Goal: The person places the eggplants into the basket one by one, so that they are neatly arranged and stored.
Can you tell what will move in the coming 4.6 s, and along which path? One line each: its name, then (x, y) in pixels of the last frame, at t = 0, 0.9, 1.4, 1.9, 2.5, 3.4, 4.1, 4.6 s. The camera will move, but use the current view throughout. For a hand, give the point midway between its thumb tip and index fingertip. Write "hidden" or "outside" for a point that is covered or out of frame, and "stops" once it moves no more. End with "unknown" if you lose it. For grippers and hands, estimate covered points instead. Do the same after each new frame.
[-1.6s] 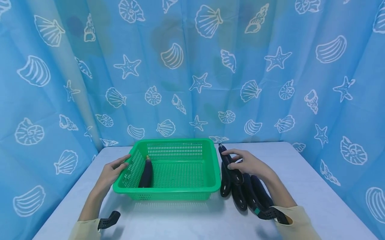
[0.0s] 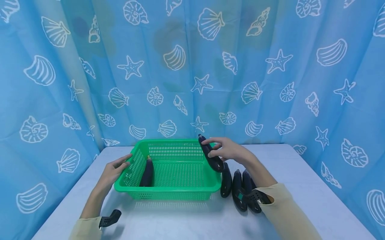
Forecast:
dark purple eggplant: (211, 154) (198, 153) (191, 154) (186, 157) (179, 162) (169, 167) (164, 171) (163, 173)
right hand: (208, 148) (196, 146) (189, 148) (185, 151) (178, 155) (167, 160) (164, 165) (163, 166)

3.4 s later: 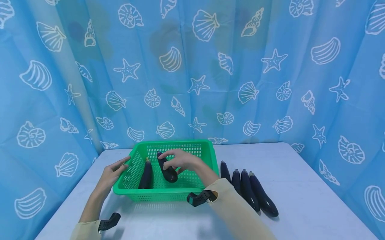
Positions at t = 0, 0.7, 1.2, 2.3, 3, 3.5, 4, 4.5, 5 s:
dark purple eggplant: (167, 168) (163, 172) (161, 175) (155, 175) stops
right hand: (165, 161) (162, 166) (161, 167) (157, 169) (157, 174) (158, 172) (162, 173) (164, 177) (168, 178)

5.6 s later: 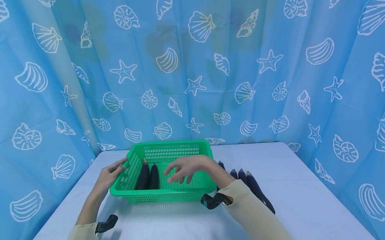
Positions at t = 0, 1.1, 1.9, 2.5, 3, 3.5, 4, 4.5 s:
right hand: (170, 177) (193, 174) (211, 173) (229, 169) (239, 166) (244, 168) (250, 176) (250, 180)

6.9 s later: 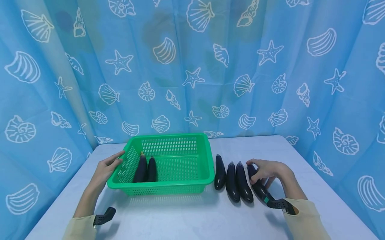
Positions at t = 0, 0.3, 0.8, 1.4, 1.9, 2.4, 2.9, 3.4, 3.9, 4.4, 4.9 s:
dark purple eggplant: (257, 185) (258, 184) (258, 184) (259, 182) (259, 181) (258, 180) (258, 178) (257, 177) (256, 174) (254, 172) (252, 169)
right hand: (249, 172) (250, 172) (250, 172) (251, 169) (250, 167) (250, 168) (250, 166) (249, 164) (249, 162) (246, 161) (244, 157)

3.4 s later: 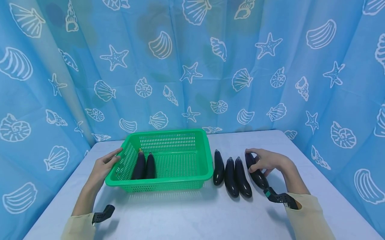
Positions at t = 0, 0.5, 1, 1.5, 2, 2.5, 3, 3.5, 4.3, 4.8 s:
dark purple eggplant: (256, 173) (254, 169) (252, 168) (250, 165) (246, 162) (242, 160) (237, 158) (232, 160) (225, 160) (221, 160)
right hand: (248, 160) (247, 158) (245, 156) (243, 153) (241, 149) (238, 147) (234, 145) (230, 146) (224, 146) (220, 145)

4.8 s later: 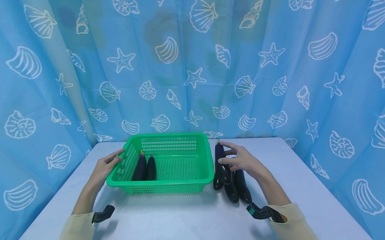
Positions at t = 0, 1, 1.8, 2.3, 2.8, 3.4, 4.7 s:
dark purple eggplant: (222, 164) (214, 158) (206, 158) (198, 158) (189, 160) (179, 163) (163, 167)
right hand: (221, 149) (212, 143) (204, 144) (197, 144) (188, 146) (179, 149) (163, 156)

